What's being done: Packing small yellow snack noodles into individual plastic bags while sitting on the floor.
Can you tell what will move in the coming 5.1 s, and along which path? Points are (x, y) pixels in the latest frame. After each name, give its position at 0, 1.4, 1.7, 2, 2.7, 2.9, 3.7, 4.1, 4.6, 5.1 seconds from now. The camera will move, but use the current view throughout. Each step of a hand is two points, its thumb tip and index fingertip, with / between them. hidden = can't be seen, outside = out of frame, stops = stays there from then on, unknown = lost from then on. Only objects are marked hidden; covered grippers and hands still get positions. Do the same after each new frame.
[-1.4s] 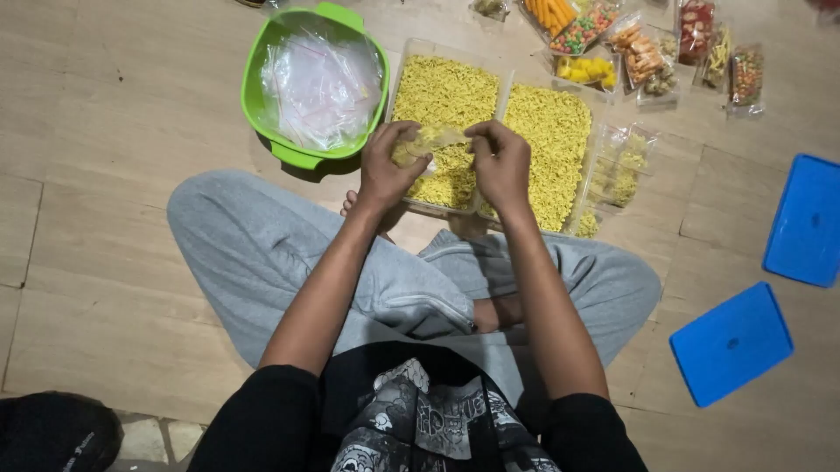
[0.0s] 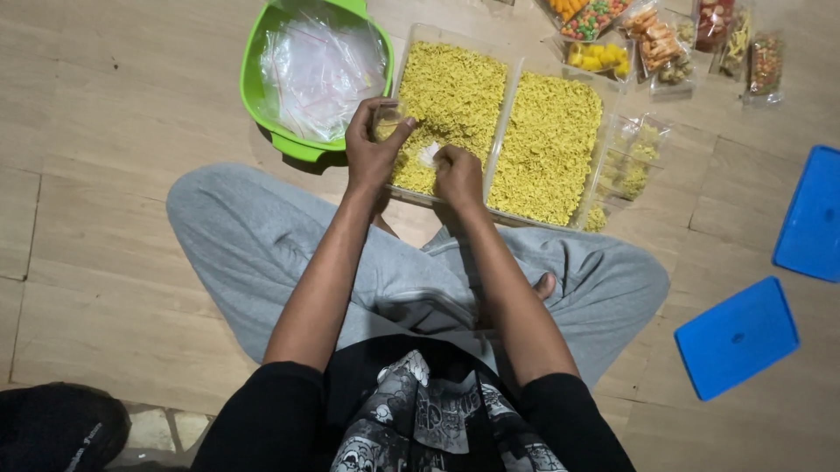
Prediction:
clear plastic spoon: (428, 156) (468, 122) (445, 151) (432, 152) (427, 156) (436, 152) (461, 129) hidden hidden hidden
small clear plastic bag: (387, 127) (398, 124) (392, 124) (389, 127) (385, 129) (388, 128) (414, 143) (426, 146) (444, 143) (450, 159)
left hand: (413, 118)/(395, 102) (418, 120)/(400, 105) (418, 119)/(397, 99) (417, 123)/(396, 102) (412, 126)/(391, 103) (414, 132)/(395, 104) (440, 154)/(420, 121) (448, 160)/(437, 121) (452, 176)/(443, 124) (463, 181)/(469, 128)
right hand: (440, 161)/(432, 159) (501, 128)/(490, 120) (467, 161)/(459, 158) (449, 156)/(441, 150) (451, 163)/(442, 158) (469, 157)/(459, 151) (495, 137)/(482, 130) (435, 157)/(443, 123) (467, 148)/(462, 146) (468, 159)/(461, 156)

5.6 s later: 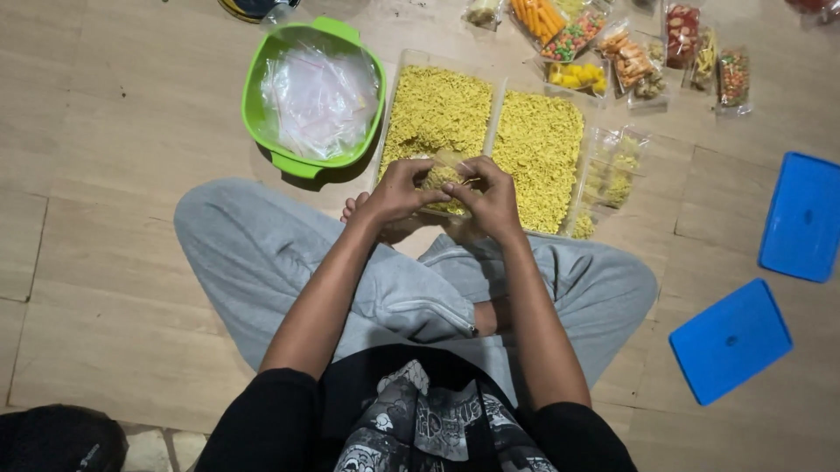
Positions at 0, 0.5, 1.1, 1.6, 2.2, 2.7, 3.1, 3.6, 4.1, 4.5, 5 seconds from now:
small clear plastic bag: (444, 177) (444, 186) (631, 193) (618, 203) (611, 205) stops
small clear plastic bag: hidden hidden hidden hidden hidden hidden (320, 107) (424, 229) stops
left hand: (455, 203)/(439, 187) (455, 205)/(438, 189) (394, 154)/(398, 141) (392, 145)/(396, 142) (340, 128)/(342, 122) (328, 123)/(330, 109) (318, 115)/(326, 112) (417, 208)/(411, 212) (427, 226)/(430, 205) (421, 221)/(434, 206) (433, 243)/(447, 197)
right hand: (445, 189)/(455, 171) (455, 180)/(456, 172) (661, 196)/(660, 193) (635, 200)/(635, 197) (644, 210)/(654, 200) (577, 222)/(574, 218) (539, 215)/(537, 208) (458, 222)/(454, 203) (438, 229)/(447, 213) (433, 230)/(441, 225) (445, 219)/(443, 217)

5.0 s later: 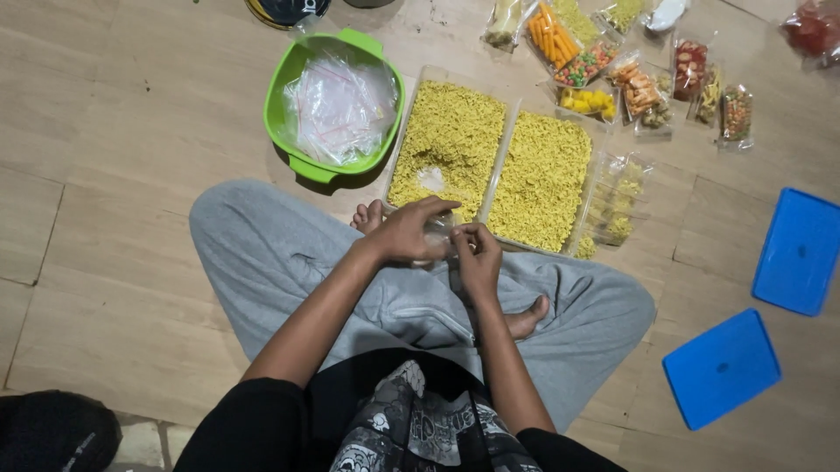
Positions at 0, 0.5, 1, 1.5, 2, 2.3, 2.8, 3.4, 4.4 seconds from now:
clear plastic spoon: hidden hidden hidden hidden (437, 181) (432, 177) (433, 184) (458, 178) (435, 177)
small clear plastic bag: (441, 236) (430, 224) (401, 164) (385, 156) (398, 157) (393, 154) (396, 160) (436, 181) (403, 153)
left hand: (445, 254)/(461, 209) (446, 234)/(448, 205) (414, 175)/(413, 143) (406, 162)/(397, 138) (417, 163)/(410, 139) (412, 158)/(403, 133) (415, 171)/(408, 138) (449, 200)/(455, 167) (419, 154)/(412, 127)
right hand: (457, 230)/(454, 228) (443, 212)/(438, 217) (465, 216)/(463, 209) (452, 198)/(457, 192) (449, 187)/(451, 188) (441, 188)/(442, 184) (449, 192)/(446, 190) (477, 186)/(470, 181) (445, 187)/(439, 181)

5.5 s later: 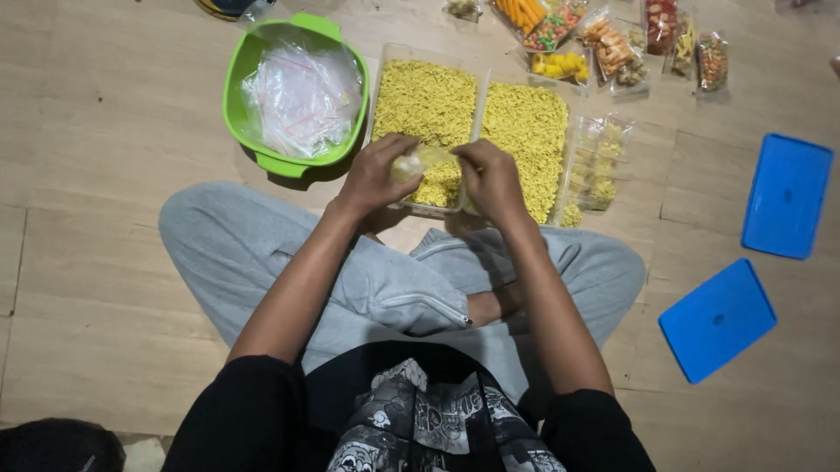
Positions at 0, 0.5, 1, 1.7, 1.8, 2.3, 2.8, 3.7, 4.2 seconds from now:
clear plastic spoon: (434, 155) (444, 156) (416, 154) (409, 165) (414, 163) (442, 152) (444, 126) (409, 160) (406, 165)
small clear plastic bag: (407, 165) (387, 143) (372, 137) (370, 140) (372, 144) (407, 164) (386, 140) (370, 137) (373, 139)
left hand: (419, 177)/(422, 143) (408, 149)/(397, 117) (397, 139)/(380, 109) (388, 142)/(375, 108) (392, 147)/(382, 114) (417, 177)/(419, 139) (399, 149)/(388, 118) (382, 137)/(374, 110) (387, 140)/(376, 109)
right hand: (463, 159)/(449, 151) (467, 164)/(459, 159) (431, 163)/(427, 158) (429, 169)/(423, 167) (436, 169)/(428, 168) (472, 151)/(460, 147) (476, 136)/(465, 127) (424, 172)/(419, 168) (421, 175)/(413, 174)

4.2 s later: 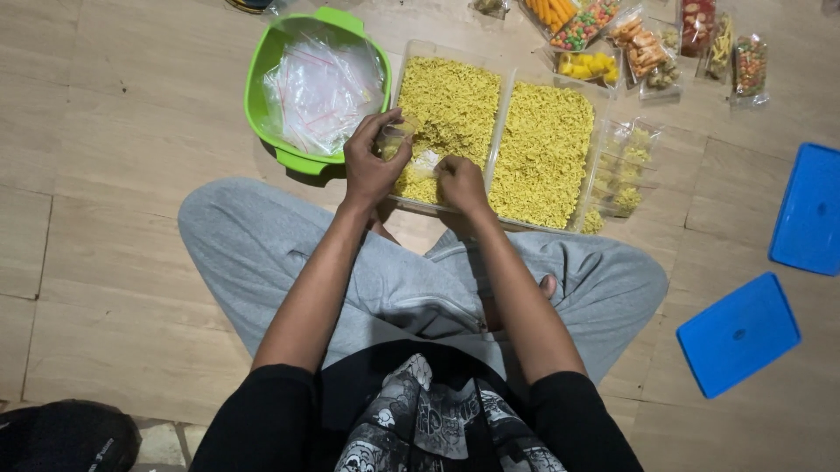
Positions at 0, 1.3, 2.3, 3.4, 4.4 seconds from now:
clear plastic spoon: (424, 164) (453, 149) (445, 123) (442, 158) (430, 159)
small clear plastic bag: (394, 139) (422, 161) (429, 168) (392, 143) (392, 147)
left hand: (408, 140)/(399, 108) (432, 174)/(427, 116) (445, 183)/(447, 126) (418, 135)/(397, 104) (413, 144)/(405, 130)
right hand: (439, 174)/(431, 173) (481, 151)/(469, 148) (449, 154)/(445, 150) (460, 180)/(452, 172) (439, 169)/(437, 168)

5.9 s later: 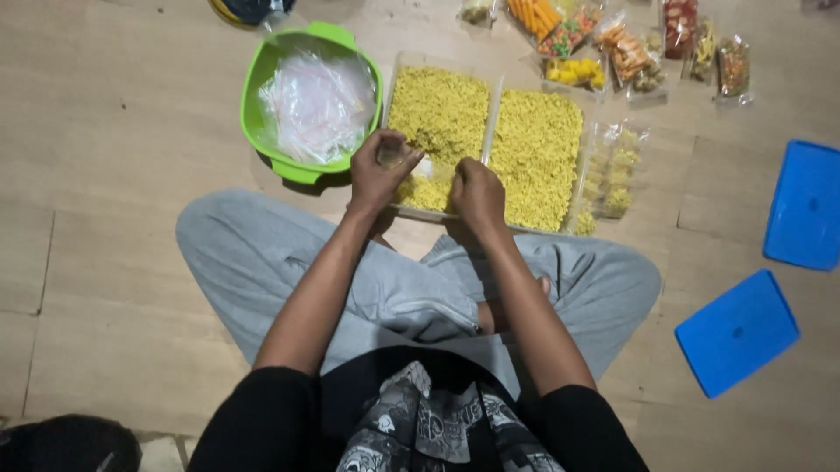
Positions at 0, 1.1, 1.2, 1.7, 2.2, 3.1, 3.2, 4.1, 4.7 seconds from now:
clear plastic spoon: (440, 169) (411, 166) (411, 168) (421, 172) (439, 151) (424, 142) (421, 147) (439, 181) (426, 201)
small clear plastic bag: (391, 155) (372, 149) (374, 151) (393, 157) (412, 165) (415, 170) (415, 170) (425, 183) (426, 191)
left hand: (422, 153)/(404, 138) (403, 142)/(373, 114) (403, 142)/(375, 115) (416, 161)/(384, 116) (436, 179)/(414, 133) (440, 186)/(408, 120) (447, 191)/(428, 137) (445, 201)/(443, 174) (446, 207)/(447, 186)
right hand: (457, 178)/(455, 173) (422, 179)/(422, 177) (421, 179)/(420, 181) (436, 173)/(432, 174) (465, 152)/(456, 149) (428, 160)/(432, 160) (431, 166)/(433, 164) (442, 186)/(438, 171) (441, 199)/(433, 194)

